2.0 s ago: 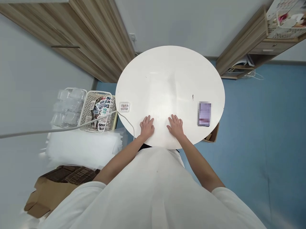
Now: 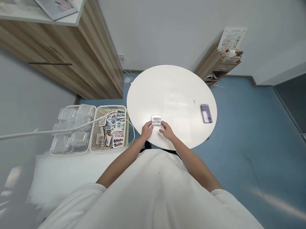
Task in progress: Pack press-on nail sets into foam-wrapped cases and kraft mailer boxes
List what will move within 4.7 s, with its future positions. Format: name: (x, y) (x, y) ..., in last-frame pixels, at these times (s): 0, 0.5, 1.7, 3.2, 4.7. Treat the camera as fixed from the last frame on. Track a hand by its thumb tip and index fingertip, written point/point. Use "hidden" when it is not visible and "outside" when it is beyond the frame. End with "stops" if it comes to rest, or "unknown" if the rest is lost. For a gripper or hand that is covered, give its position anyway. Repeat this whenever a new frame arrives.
white foam wrapping sheet: (171, 116) (171, 116) (174, 118) (172, 118) (175, 123)
clear press-on nail case: (156, 120) (174, 124) (179, 126) (179, 126) hidden
left hand: (152, 127)/(153, 120) (169, 131)/(170, 127) (173, 140)/(173, 135) (167, 128)/(167, 125) (177, 134)/(174, 133)
right hand: (160, 130)/(160, 121) (178, 133)/(176, 126) (180, 143)/(178, 139) (185, 128)/(184, 128) (180, 134)/(180, 132)

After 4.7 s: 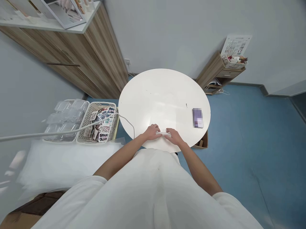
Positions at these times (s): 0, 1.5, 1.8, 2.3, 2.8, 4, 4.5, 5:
left hand: (162, 135)/(160, 134) (160, 135)/(163, 128) (160, 138)/(162, 132) (158, 133)/(157, 132) (152, 129)/(149, 130) (159, 137)/(160, 130) (152, 126)/(149, 129) (152, 127)/(152, 119)
right hand: (165, 136)/(166, 134) (165, 136)/(166, 129) (165, 139)/(165, 133) (167, 132)/(167, 133) (172, 131)/(174, 132) (166, 139)/(166, 133) (170, 125)/(170, 127) (171, 126)/(174, 122)

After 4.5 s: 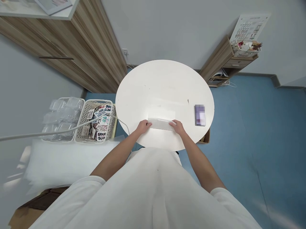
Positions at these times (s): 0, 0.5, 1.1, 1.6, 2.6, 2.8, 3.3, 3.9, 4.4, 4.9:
white foam wrapping sheet: (161, 122) (162, 121) (161, 124) (158, 125) (156, 128) (158, 127) (158, 127) (162, 125) (166, 128) (166, 124)
left hand: (151, 124)/(148, 127) (151, 125)/(151, 117) (160, 136)/(163, 128) (161, 141)/(165, 132) (152, 134)/(151, 134) (158, 135)/(157, 133) (160, 134)/(160, 134) (163, 138)/(165, 131) (166, 132)/(165, 128) (163, 127)/(161, 124)
right hand: (170, 123)/(170, 125) (171, 124)/(175, 119) (170, 128)/(171, 128) (168, 131)/(166, 126) (161, 137)/(161, 126) (160, 137)/(160, 126) (161, 134)/(161, 126) (164, 141)/(162, 129) (169, 133)/(169, 132) (170, 122)/(170, 118)

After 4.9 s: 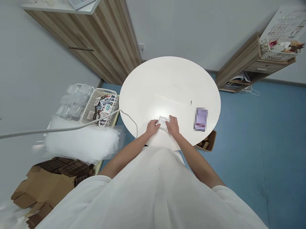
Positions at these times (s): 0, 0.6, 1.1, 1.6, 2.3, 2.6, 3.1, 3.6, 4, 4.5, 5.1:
white foam wrapping sheet: (163, 123) (161, 120) (134, 105) (129, 101) stops
kraft cardboard mailer box: (45, 186) (45, 186) (45, 186) (45, 186) (45, 186) (45, 186) (45, 186) (45, 186) (45, 186) (56, 186) (52, 189)
left hand: (159, 125)/(159, 122) (156, 124)/(156, 119) (131, 111)/(130, 107) (127, 108)/(126, 103) (125, 111)/(122, 104) (126, 118)/(121, 112) (123, 138)/(119, 132) (85, 164)/(84, 159) (67, 187)/(65, 183) (80, 186)/(74, 183) (68, 193)/(76, 189)
right hand: (168, 122)/(169, 117) (163, 128)/(163, 123) (136, 113)/(136, 107) (130, 111)/(133, 104) (133, 118)/(139, 109) (141, 125)/(145, 117) (139, 138)/(138, 135) (109, 153)/(110, 150) (75, 180)/(76, 170) (72, 174)/(69, 169) (64, 178)/(63, 173)

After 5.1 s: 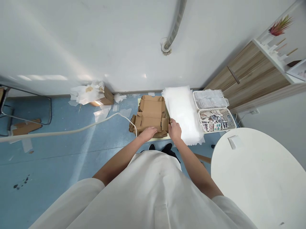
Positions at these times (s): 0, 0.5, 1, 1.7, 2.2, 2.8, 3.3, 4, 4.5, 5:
kraft cardboard mailer box: (151, 116) (152, 114) (154, 115) (188, 128) (250, 174) (246, 188) (249, 186) (251, 187) (247, 184) (249, 187)
left hand: (157, 132)/(158, 134) (155, 128)/(157, 129) (159, 133)/(161, 133) (183, 138)/(179, 128) (222, 168)/(216, 157) (227, 168)/(224, 167) (230, 169)/(229, 166) (225, 185)/(236, 188) (231, 182)/(238, 185) (231, 183)/(249, 185)
right hand: (169, 126)/(169, 121) (161, 136)/(162, 132) (168, 127)/(172, 120) (209, 143)/(206, 142) (272, 210)/(267, 206) (254, 218)/(251, 215) (250, 214)/(245, 208) (268, 203)/(266, 206) (261, 201)/(257, 197) (259, 203)/(261, 203)

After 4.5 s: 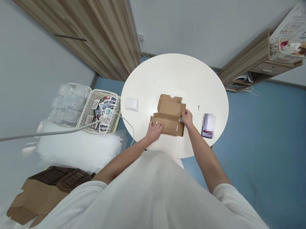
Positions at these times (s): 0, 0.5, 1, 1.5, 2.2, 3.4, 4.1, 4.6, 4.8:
kraft cardboard mailer box: (169, 116) (169, 118) (168, 121) (166, 121) (164, 124) stops
left hand: (160, 133)/(165, 126) (161, 132)/(167, 119) (157, 136)/(156, 120) (153, 128)/(152, 121) (151, 130)/(152, 125) (155, 142)/(156, 122) (156, 144)/(157, 123) stops
right hand: (183, 113)/(181, 112) (180, 120)/(183, 115) (168, 139)/(171, 121) (166, 138)/(170, 121) (163, 144)/(166, 124) (177, 139)/(183, 133) (173, 137)/(175, 133) (172, 138)/(175, 132) (171, 138)/(178, 132)

